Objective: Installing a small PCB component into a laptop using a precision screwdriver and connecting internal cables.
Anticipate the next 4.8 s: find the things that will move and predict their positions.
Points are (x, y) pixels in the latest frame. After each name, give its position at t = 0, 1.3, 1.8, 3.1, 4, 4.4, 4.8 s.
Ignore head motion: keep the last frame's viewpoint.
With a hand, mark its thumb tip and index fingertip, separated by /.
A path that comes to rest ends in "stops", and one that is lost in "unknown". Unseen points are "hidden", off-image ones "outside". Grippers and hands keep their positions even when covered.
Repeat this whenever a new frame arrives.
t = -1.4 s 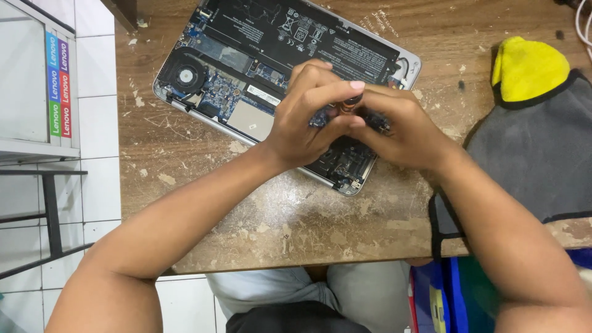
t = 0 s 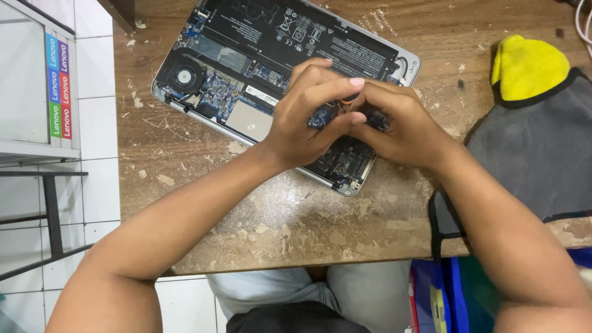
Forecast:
left hand: (363, 117)/(355, 87) (364, 118)/(355, 96) (364, 116)/(354, 93) (364, 119)/(363, 106) (355, 117)/(358, 101) (347, 109)/(359, 97) (344, 111)/(360, 92)
right hand: (343, 125)/(349, 118) (334, 132)/(331, 107) (340, 125)/(351, 109) (337, 135)/(332, 106) (337, 136)/(336, 113) (343, 131)/(332, 108) (349, 125)/(340, 114)

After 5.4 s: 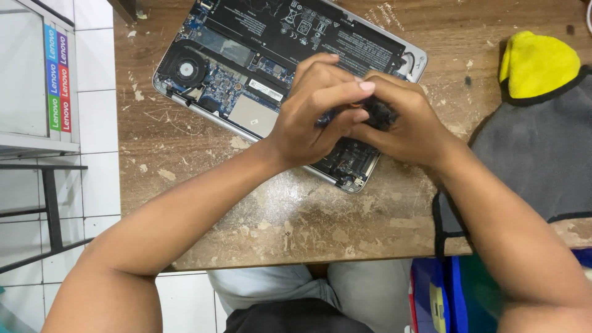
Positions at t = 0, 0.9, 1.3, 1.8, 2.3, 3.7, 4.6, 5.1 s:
black and orange precision screwdriver: (356, 105) (355, 100) (357, 100) (355, 102) (353, 101) (354, 100) (349, 100) (360, 92)
left hand: (364, 115)/(365, 92) (362, 108)/(361, 86) (360, 110)/(366, 90) (365, 114)/(361, 89) (366, 115)/(358, 88) (356, 115)/(361, 86) (357, 114)/(366, 57) (352, 100)/(375, 74)
right hand: (340, 124)/(351, 109) (338, 132)/(347, 107) (342, 130)/(336, 105) (339, 124)/(352, 110) (346, 121)/(349, 111) (349, 121)/(338, 111) (352, 120)/(339, 114) (355, 114)/(349, 112)

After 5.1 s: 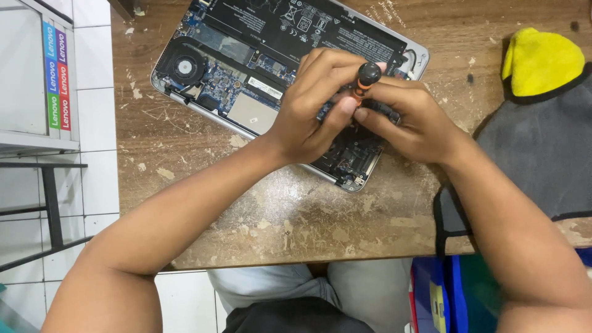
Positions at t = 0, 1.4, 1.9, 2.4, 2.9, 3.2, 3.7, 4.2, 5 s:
black and orange precision screwdriver: (361, 90) (355, 102) (356, 101) (357, 101) (359, 104) (356, 99) (357, 104) (356, 104) (368, 97)
left hand: (352, 98)/(376, 71) (373, 119)/(356, 97) (372, 113)/(357, 98) (373, 115)/(359, 100) (373, 113)/(350, 109) (357, 106)/(378, 89) (370, 119)/(374, 89) (374, 121)/(369, 93) (369, 104)/(372, 89)
right hand: (355, 112)/(349, 110) (345, 121)/(355, 111) (344, 122)/(357, 112) (342, 121)/(350, 113) (341, 121)/(349, 112) (351, 120)/(342, 106) (350, 120)/(350, 110) stops

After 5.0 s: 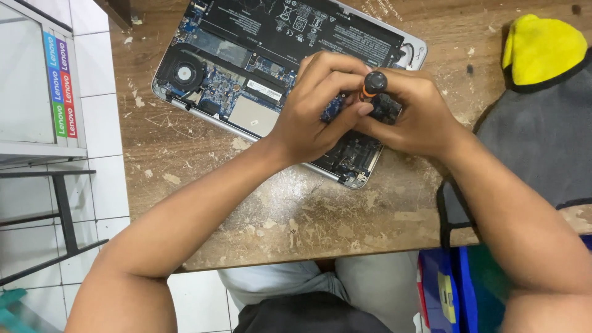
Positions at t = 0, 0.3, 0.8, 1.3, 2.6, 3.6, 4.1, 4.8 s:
black and orange precision screwdriver: (366, 95) (364, 92) (359, 96) (364, 94) (354, 98) (350, 107) (353, 111) (354, 103)
left hand: (367, 103)/(370, 88) (357, 99)/(374, 83) (370, 109)/(369, 84) (373, 108)/(362, 93) (352, 105)/(379, 84) (371, 118)/(365, 94) (376, 122)/(373, 104) (370, 114)/(358, 94)

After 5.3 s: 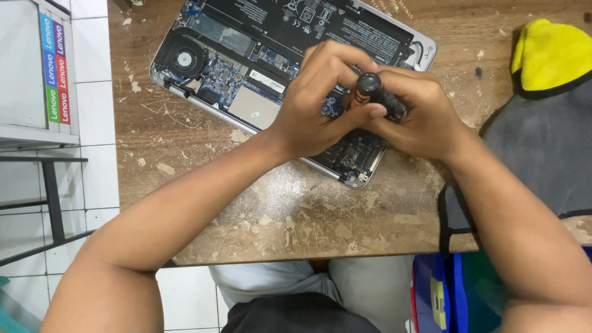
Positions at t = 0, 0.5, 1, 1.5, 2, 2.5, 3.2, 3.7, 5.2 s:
black and orange precision screwdriver: (362, 96) (364, 100) (366, 97) (368, 88) (372, 90) (367, 91) (363, 89) (366, 90) (363, 87)
left hand: (380, 110)/(360, 94) (378, 110)/(356, 101) (379, 108)/(357, 103) (379, 102)/(362, 92) (383, 102)/(363, 93) (382, 103)/(358, 98) (366, 96)/(390, 73) (363, 94)/(389, 74) (357, 94)/(388, 65)
right hand: (350, 115)/(355, 106) (349, 115)/(353, 103) (350, 110)/(361, 104) (348, 111)/(356, 100) (352, 112)/(366, 104) (348, 113)/(360, 101) (360, 111)/(347, 107) (360, 111)/(350, 107) (358, 108)/(348, 91)

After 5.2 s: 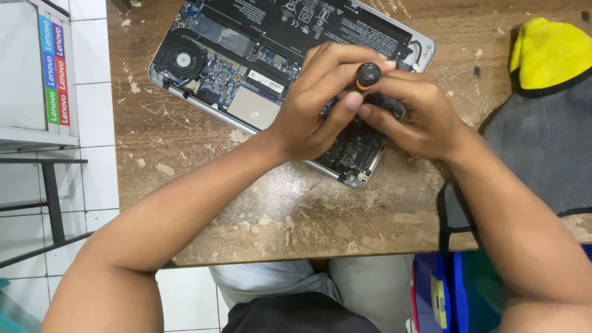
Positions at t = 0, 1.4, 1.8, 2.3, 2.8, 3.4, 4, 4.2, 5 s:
black and orange precision screwdriver: (362, 86) (365, 94) (355, 97) (357, 94) (363, 89) (368, 88) (364, 90) (363, 93) (366, 87)
left hand: (355, 94)/(387, 65) (368, 104)/(388, 60) (376, 115)/(374, 81) (371, 111)/(375, 80) (366, 100)/(385, 65) (369, 94)/(379, 81) (372, 97)/(373, 84) (374, 105)/(373, 82) (366, 94)/(376, 78)
right hand: (357, 108)/(346, 91) (357, 111)/(348, 98) (356, 114)/(351, 99) (351, 116)/(343, 100) (355, 108)/(348, 96) (352, 109)/(342, 94) (347, 116)/(344, 91) (349, 110)/(350, 100) (354, 107)/(346, 92)

